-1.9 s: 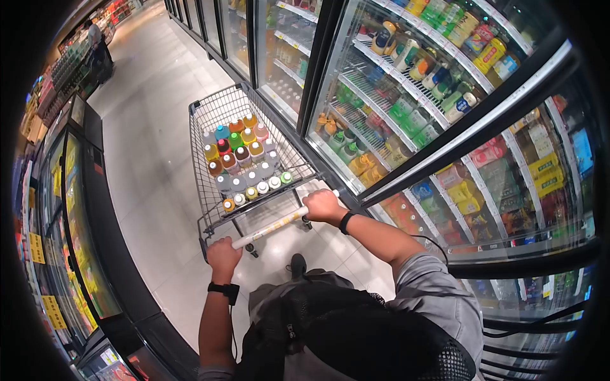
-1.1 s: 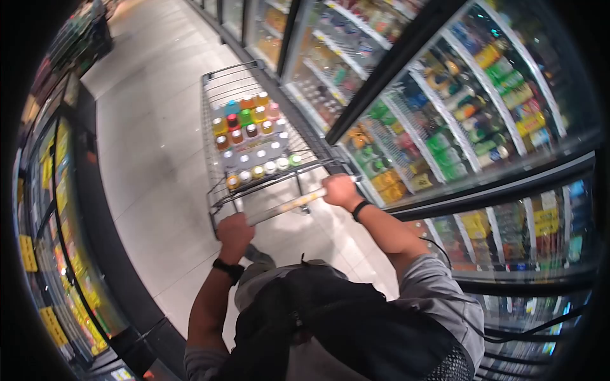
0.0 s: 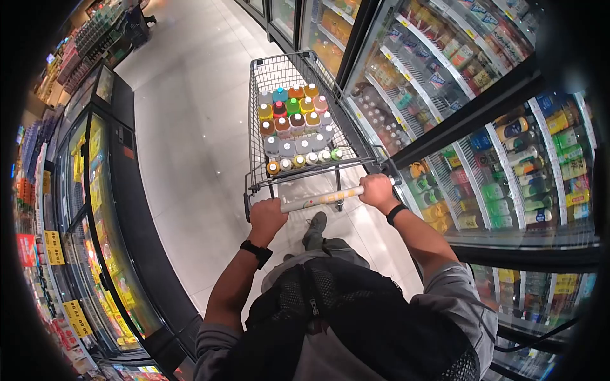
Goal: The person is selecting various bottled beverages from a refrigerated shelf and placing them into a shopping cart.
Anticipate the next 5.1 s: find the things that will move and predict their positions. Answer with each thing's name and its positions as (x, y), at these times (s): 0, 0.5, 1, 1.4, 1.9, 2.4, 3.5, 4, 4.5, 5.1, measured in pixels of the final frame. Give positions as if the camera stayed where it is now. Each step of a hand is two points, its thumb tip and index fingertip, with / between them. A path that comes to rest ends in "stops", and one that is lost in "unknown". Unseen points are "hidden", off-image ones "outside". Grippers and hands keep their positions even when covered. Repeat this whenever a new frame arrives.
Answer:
wire shopping cart: (297, 129) (296, 108) (296, 97) (298, 87) (296, 70) (295, 65) (311, 69) stops
glass refrigerator door: (498, 173) (498, 173) (498, 173) (498, 173) (498, 173) (498, 173) (498, 173) (514, 179) (518, 199) (469, 324)
clear bottle with white cap: (265, 98) (265, 98) (265, 98) (265, 98) (254, 84) (254, 91) (308, 78) (329, 157) (352, 131) (426, 163)
left hand: (284, 205)/(276, 205) (276, 178)/(267, 178) (274, 160)/(265, 159) (294, 125)/(282, 124) (265, 63)/(258, 61) (264, 64)/(259, 65) (337, 33)/(332, 33) (357, 135)/(353, 129) (375, 107)/(372, 101) (456, 154)/(454, 151)
right hand: (363, 187)/(366, 184) (354, 163)/(356, 160) (350, 146)/(351, 142) (336, 131)/(350, 131) (339, 109)/(348, 114) (341, 110)/(348, 111) (400, 92)/(407, 96) (496, 105)/(496, 116) (486, 126)/(487, 133) (429, 341)/(439, 330)

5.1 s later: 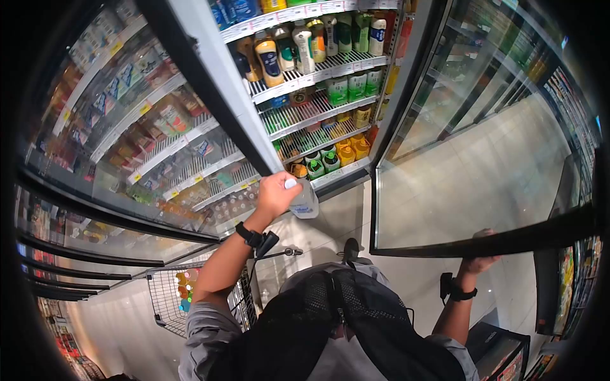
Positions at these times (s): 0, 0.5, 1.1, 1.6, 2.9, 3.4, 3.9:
glass refrigerator door: (481, 148) (481, 152) (478, 160) (475, 165) (471, 159) (467, 155) (467, 162)
clear bottle with white cap: (302, 198) (299, 112) (290, 107) (291, 105) (279, 116) (282, 113) (270, 111)
left hand: (299, 179)/(294, 178) (288, 105)/(281, 108) (274, 97)/(268, 103) (274, 95)/(265, 100) (268, 98)/(257, 98) (275, 103)/(251, 100) (299, 158)/(278, 143)
right hand: (497, 256)/(490, 233) (514, 246)/(509, 249) (519, 234)/(518, 233) (512, 249)/(514, 248) (516, 248)/(511, 246) (513, 245)/(510, 244) (500, 257)/(495, 254)

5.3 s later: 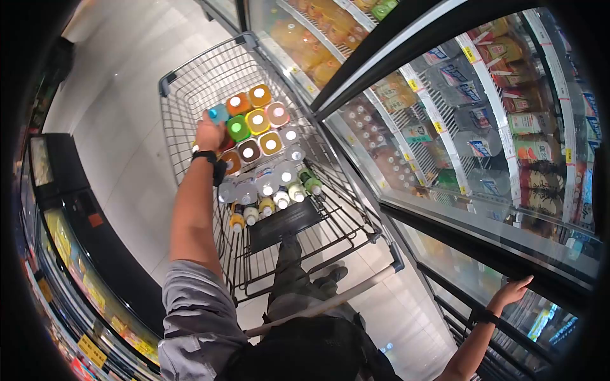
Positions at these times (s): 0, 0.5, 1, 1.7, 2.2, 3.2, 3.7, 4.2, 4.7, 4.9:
glass refrigerator door: (505, 310) (491, 288) (502, 299) (520, 330) (480, 380) (451, 357) (455, 355) (442, 348) stops
blue sports drink bottle: (218, 114) (219, 115) (227, 139) outside (465, 337) (501, 252) (501, 248) (500, 243) (495, 237) (493, 232)
left hand: (222, 119)/(207, 112) (217, 111)/(209, 109) (214, 122)/(203, 120) outside (480, 334)/(481, 325) (510, 248)/(509, 242) (512, 241)/(509, 235) (511, 235)/(508, 227) (509, 228)/(509, 220) (508, 223)/(508, 215)
right hand: (531, 273)/(516, 275) (531, 274)/(517, 274) (529, 273)/(521, 269) (518, 298)/(509, 299) outside/(438, 373) outside outside outside stops

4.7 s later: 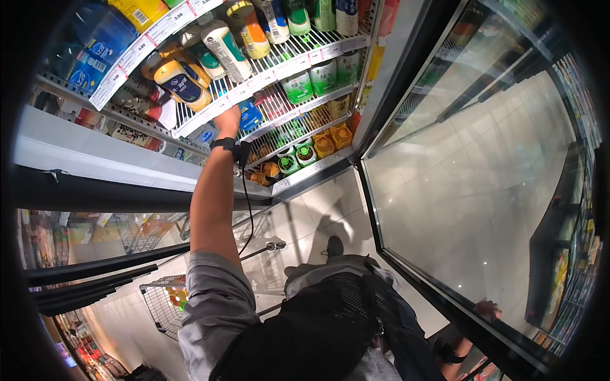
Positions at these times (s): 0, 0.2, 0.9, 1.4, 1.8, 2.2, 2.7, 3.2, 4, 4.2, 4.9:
glass refrigerator door: (472, 181) (470, 183) (471, 181) (452, 277) (262, 309) (223, 223) (220, 217) (219, 212) (189, 203) (179, 192) (219, 282)
blue sports drink bottle: (247, 115) (240, 122) (236, 127) (225, 127) stops
amber tea bottle with dark label: (174, 300) (174, 300) (174, 300) (174, 300) (174, 300) (174, 300) (172, 298) (173, 298) (154, 346) (153, 368) (190, 345)
left hand: (233, 93)/(228, 92) (228, 96)/(222, 96) (230, 111)/(214, 103) (245, 226)/(233, 219) (196, 326)/(186, 316) (178, 328)/(179, 328) (171, 300)/(168, 303) (170, 299)/(169, 301) (141, 348)/(141, 348) (136, 369)/(136, 368) (182, 338)/(175, 333)
right hand: (492, 304)/(490, 310) (491, 305)/(489, 311) (482, 307)/(481, 313) (413, 354)/(417, 345) (224, 295)/(248, 279) (151, 196)/(183, 177) (155, 179)/(184, 163) (152, 183)/(180, 165) (145, 199)/(170, 184) (141, 208)/(165, 194) (218, 308)/(223, 298)

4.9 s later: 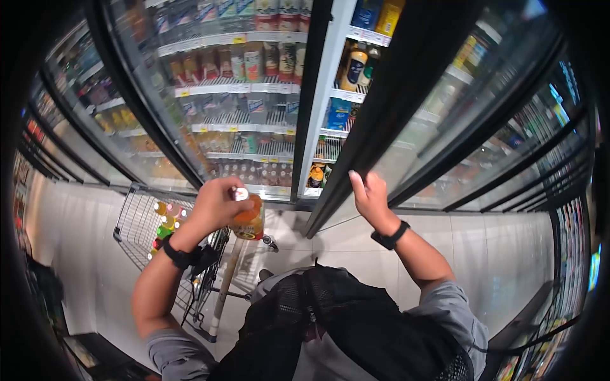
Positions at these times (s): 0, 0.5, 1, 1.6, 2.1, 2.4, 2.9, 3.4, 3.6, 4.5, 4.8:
glass refrigerator door: (443, 119) (492, 202) (490, 213) (482, 214) (479, 216) (474, 223) (475, 219) (472, 211) (458, 211) (365, 138) (347, 132)
amber tea bottle with dark label: (247, 215) (345, 151) (375, 119) (376, 120) (371, 122) (368, 123) (369, 121) (370, 115) stops
left hand: (249, 201)/(240, 194) (351, 138)/(344, 134) (377, 117)/(371, 113) (375, 109)/(368, 105) (376, 109)/(369, 102) (374, 113)/(366, 106) (372, 111)/(362, 99) (360, 168)/(354, 155) (324, 176)/(316, 164) (160, 214)/(154, 215) (161, 209)/(149, 208)
right hand: (352, 172)/(354, 172) (433, 291)/(444, 276) (466, 288)/(462, 294) (477, 283)/(472, 292) (474, 287)/(467, 295) (460, 301)/(458, 301) (466, 295)/(458, 302) (452, 281)/(450, 289) (427, 283)/(424, 274) (327, 100)/(341, 122) (329, 100)/(342, 123)

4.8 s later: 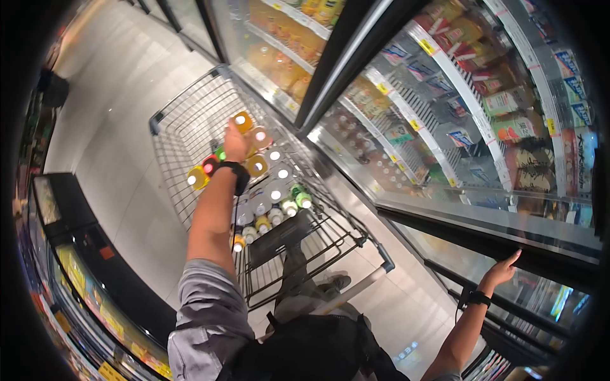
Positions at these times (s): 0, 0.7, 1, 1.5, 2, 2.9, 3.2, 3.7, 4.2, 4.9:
glass refrigerator door: (500, 281) (495, 278) (498, 281) (516, 289) (531, 302) (485, 365) (477, 361) (475, 358) stops
yellow tea bottle with pale label: (243, 122) (251, 122) (252, 126) (295, 248) (385, 320) (485, 286) (487, 274) (499, 261) (504, 252) (503, 246)
left hand: (255, 131)/(238, 116) (254, 121)/(247, 117) (252, 120)/(243, 117) (305, 242)/(284, 229) (411, 326)/(402, 319) (498, 285)/(500, 276) (501, 272)/(502, 263) (509, 260)/(511, 252) (511, 252)/(513, 246) (512, 248)/(512, 237)
right hand: (519, 249)/(503, 263) (520, 249)/(508, 252) (517, 245)/(510, 248) (517, 248)/(510, 249) (516, 262)/(511, 257) outside/(428, 379) outside outside stops

